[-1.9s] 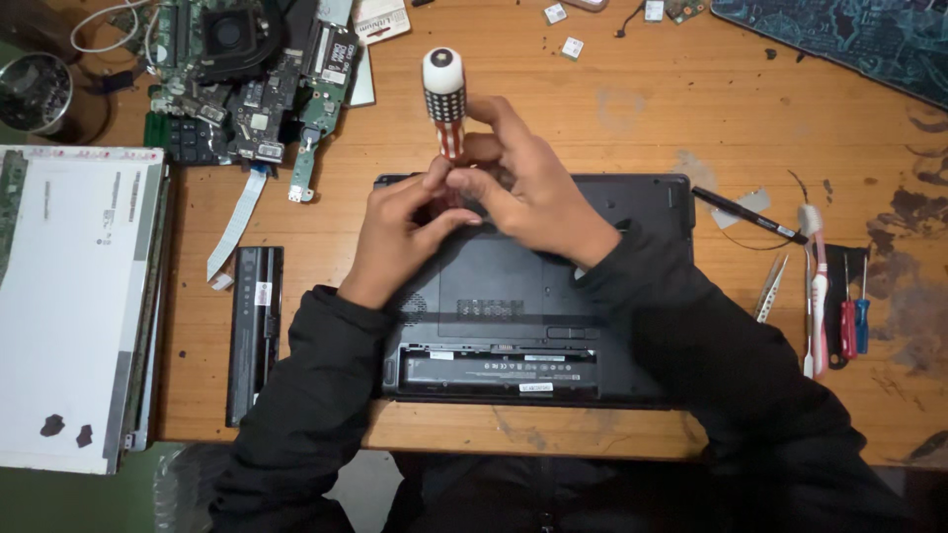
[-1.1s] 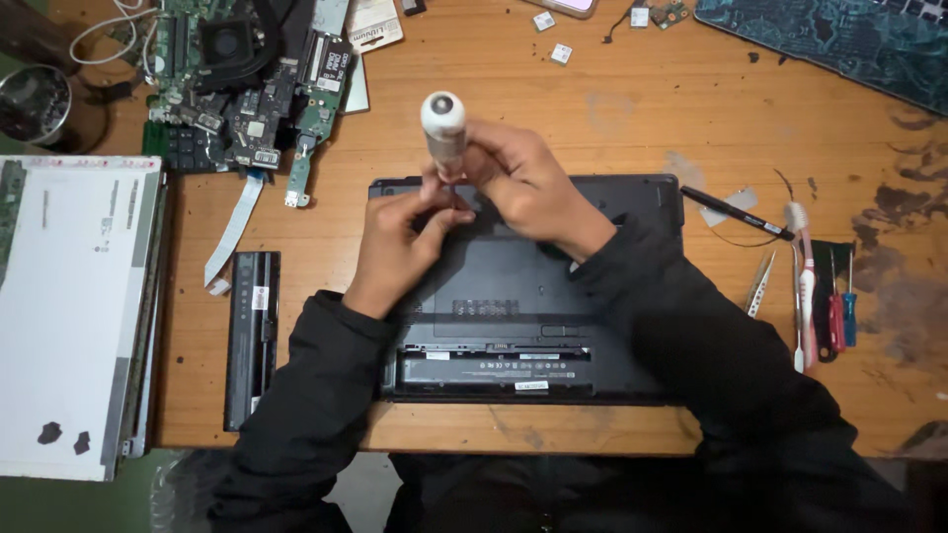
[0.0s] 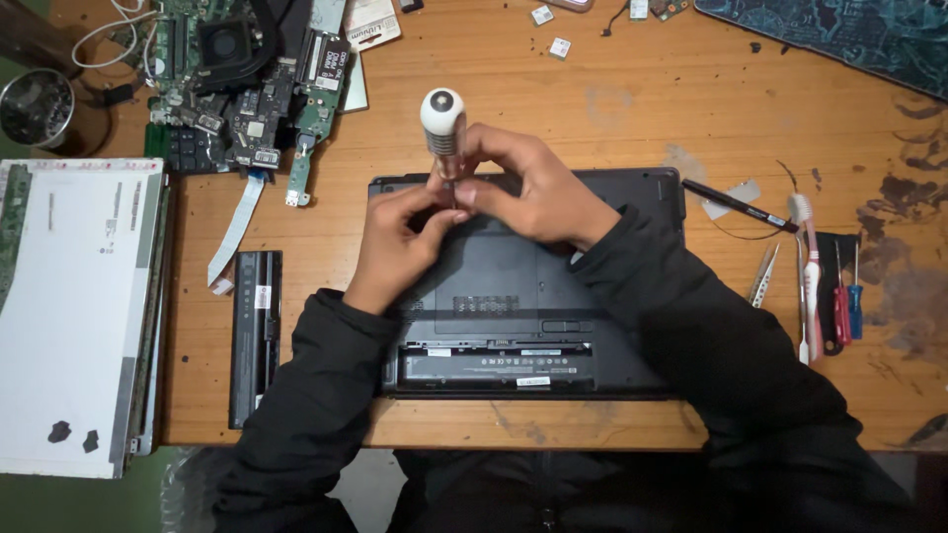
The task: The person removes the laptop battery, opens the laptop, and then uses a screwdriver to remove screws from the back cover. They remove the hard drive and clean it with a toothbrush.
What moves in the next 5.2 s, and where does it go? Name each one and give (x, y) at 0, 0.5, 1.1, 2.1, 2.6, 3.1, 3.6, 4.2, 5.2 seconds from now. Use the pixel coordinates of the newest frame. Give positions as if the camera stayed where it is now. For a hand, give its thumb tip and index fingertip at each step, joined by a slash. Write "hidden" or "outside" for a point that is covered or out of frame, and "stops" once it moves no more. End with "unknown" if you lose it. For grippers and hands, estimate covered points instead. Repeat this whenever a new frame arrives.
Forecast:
stars-and-stripes screwdriver: (444, 144) (458, 157) (816, 81) (843, 128) (838, 136) (896, 141) (826, 150) (746, 116) (751, 87)
square memory cover with silver underside: (486, 272) (486, 272) (498, 273) (462, 236) (296, 211) (318, 273) (324, 267) stops
left hand: (463, 212)/(457, 202) (465, 217)/(448, 205) (515, 252)/(497, 216) (442, 188)/(429, 185) (258, 236)/(251, 232) (315, 330)/(319, 320) (483, 244)/(481, 230) (662, 162)/(675, 142) (676, 156)/(687, 136)
right hand: (460, 198)/(450, 176) (456, 208)/(450, 186) (732, 119)/(724, 119) (766, 152)/(764, 153) (769, 158)/(771, 155) (815, 161)/(819, 160) (746, 167)/(752, 168) (705, 129)/(706, 129) (714, 106)/(743, 97)

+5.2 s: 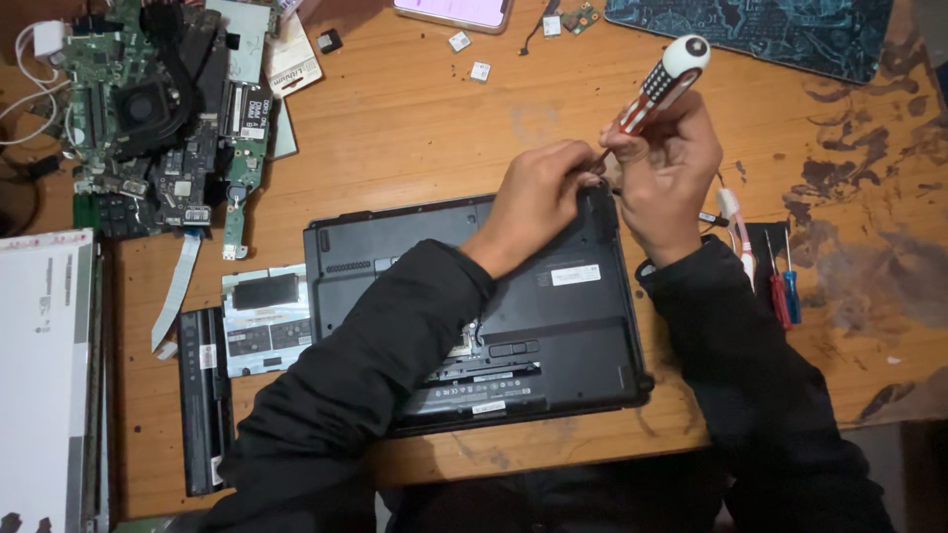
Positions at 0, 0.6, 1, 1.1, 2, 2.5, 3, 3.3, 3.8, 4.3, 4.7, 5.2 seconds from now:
stars-and-stripes screwdriver: (646, 107) (646, 103) (637, 115) (634, 113) (636, 123) (640, 123) (650, 116) (659, 123) (669, 167) (653, 175) (641, 177) (642, 182)
left hand: (591, 174)/(597, 156) (598, 170)/(581, 154) (598, 168)/(584, 157) (598, 172)/(586, 157) (595, 174)/(578, 160) (594, 179)/(581, 165) (603, 174)/(593, 158) (616, 212)/(603, 185) (617, 236)/(606, 207) (610, 244)/(617, 210) (596, 231)/(602, 225) (601, 232)/(597, 219)
right hand: (613, 128)/(639, 116) (596, 150)/(607, 135) (593, 157)/(606, 126) (596, 151)/(608, 114) (591, 155)/(604, 140) (593, 156)/(607, 123) (613, 149)/(614, 133) (628, 166)/(618, 156) (638, 196)/(618, 195) (636, 199)/(613, 190) (617, 211)/(641, 160) (640, 199)/(611, 185)

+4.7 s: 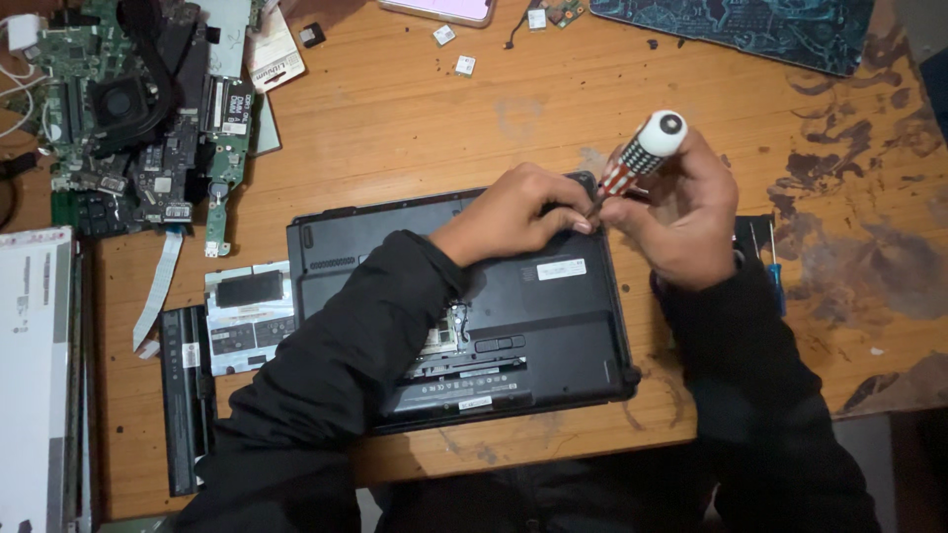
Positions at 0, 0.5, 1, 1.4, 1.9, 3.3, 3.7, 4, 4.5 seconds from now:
stars-and-stripes screwdriver: (627, 172) (627, 177) (606, 182) (603, 183) (613, 160) (622, 171) (616, 196) (615, 187) (686, 121)
left hand: (583, 226)/(589, 220) (588, 228)/(584, 214) (592, 238)/(585, 208) (591, 241)/(568, 210) (590, 240)/(576, 212) (589, 227)/(578, 204) (594, 235)/(583, 207) (594, 232)/(582, 215) (578, 211)/(573, 172)
right hand: (602, 206)/(625, 154) (624, 194)/(595, 181) (585, 206)/(585, 186) (580, 207)/(583, 176) (594, 205)/(600, 145) (600, 211)/(594, 166) (592, 215)/(591, 193) (605, 202)/(594, 181) (656, 157)/(672, 100)

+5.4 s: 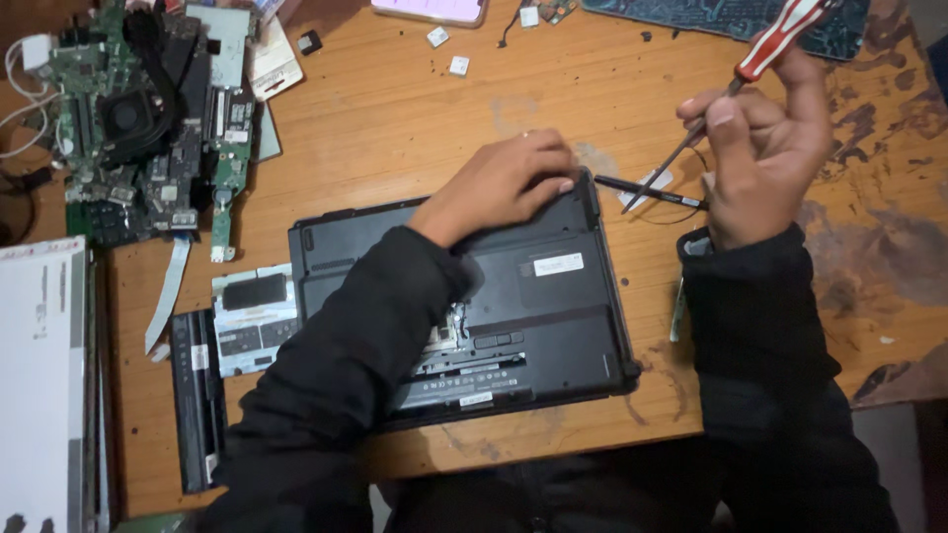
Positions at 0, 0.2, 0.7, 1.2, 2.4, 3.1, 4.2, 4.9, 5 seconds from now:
stars-and-stripes screwdriver: (755, 62) (749, 58) (743, 66) (734, 69) (727, 73) (645, 119) (754, 163) (755, 177) (755, 177)
black rectangular hard drive cover: (545, 219) (544, 218) (547, 222) (550, 217) (517, 156) (411, 139) (418, 137) stops
black marker pen: (650, 192) (650, 192) (650, 192) (650, 192) (650, 192) (650, 192) (650, 192) (675, 247) (655, 230)
left hand: (572, 188)/(577, 176) (569, 185)/(571, 177) (585, 189)/(578, 177) (599, 241)/(589, 211) (554, 153)/(525, 146) (373, 56)/(378, 72) (238, 284)/(232, 299) (299, 248)/(289, 258) (297, 252)/(288, 261)
right hand: (722, 100)/(763, 52) (717, 101)/(757, 51) (709, 103)/(748, 56) (705, 109)/(734, 67) (704, 114)/(729, 70) (662, 149)/(666, 101) (707, 214)/(727, 187) (677, 271)/(699, 236) (674, 325)/(712, 287)

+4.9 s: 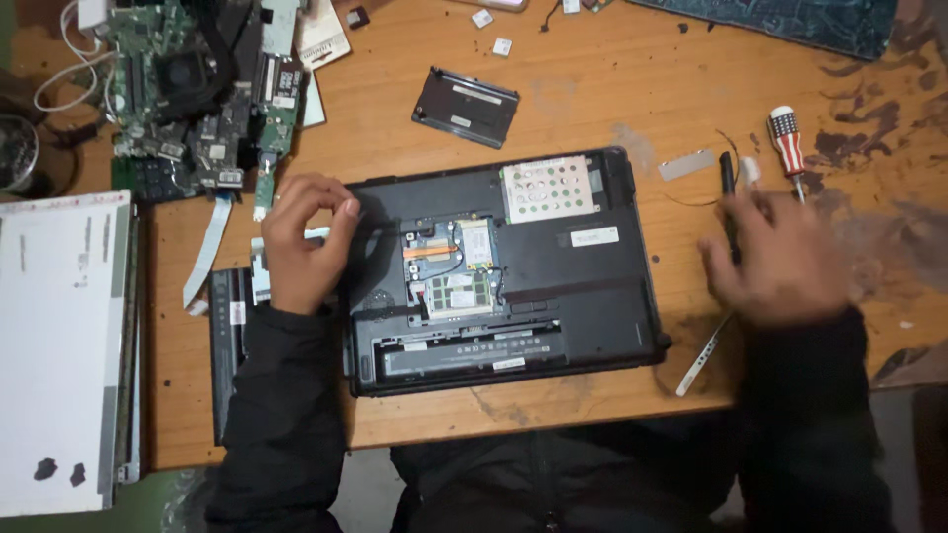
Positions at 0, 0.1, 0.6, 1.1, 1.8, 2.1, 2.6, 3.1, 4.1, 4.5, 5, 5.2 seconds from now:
laptop hard drive: (548, 190) (548, 190) (548, 190) (548, 190) (546, 190) (544, 188) (544, 188) (549, 183) (494, 239) (503, 229) (498, 228) (493, 232)
silver tweezers: (705, 352) (705, 352) (762, 228) (758, 225) stops
black marker pen: (729, 192) (706, 190) stops
flat grey metal pry strip: (686, 164) (686, 164) (686, 164) (693, 181) stops
left hand: (352, 198)/(342, 207) (350, 201)/(341, 209) (350, 203)/(341, 209) (346, 205)/(336, 211) (371, 205)/(356, 203) (412, 234)/(387, 187) (420, 235)/(393, 175) (419, 233)/(392, 176) (446, 216)/(463, 196) (477, 261)/(486, 219) (453, 250)/(490, 230) (462, 260)/(469, 183)
right hand: (712, 241)/(734, 208) (706, 296)/(743, 260) (750, 261)/(772, 195) (722, 200)/(696, 184) (575, 179)/(603, 182) (579, 172)/(601, 186) (586, 171)/(598, 178) (589, 170)/(602, 176) (554, 237)/(557, 222) (552, 222)/(557, 211) (544, 266)/(552, 202) (534, 269)/(543, 204)

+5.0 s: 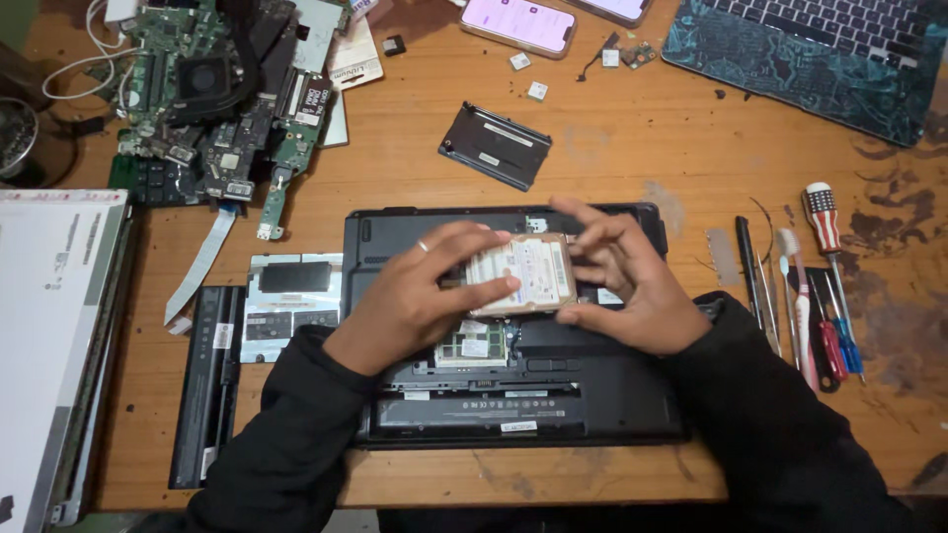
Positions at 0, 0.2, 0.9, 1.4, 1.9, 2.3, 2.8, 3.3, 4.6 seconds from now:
left hand: (471, 294)/(516, 277) (479, 304)/(498, 226) (485, 338)/(488, 235) (481, 340)/(484, 236) (483, 343)/(485, 237) stops
right hand: (565, 319)/(580, 253) (554, 320)/(569, 254) (567, 327)/(571, 236) (570, 297)/(542, 269) (573, 295)/(546, 276) (574, 293)/(548, 285) (575, 293)/(549, 285) (574, 293)/(551, 288) (574, 294)/(546, 275)

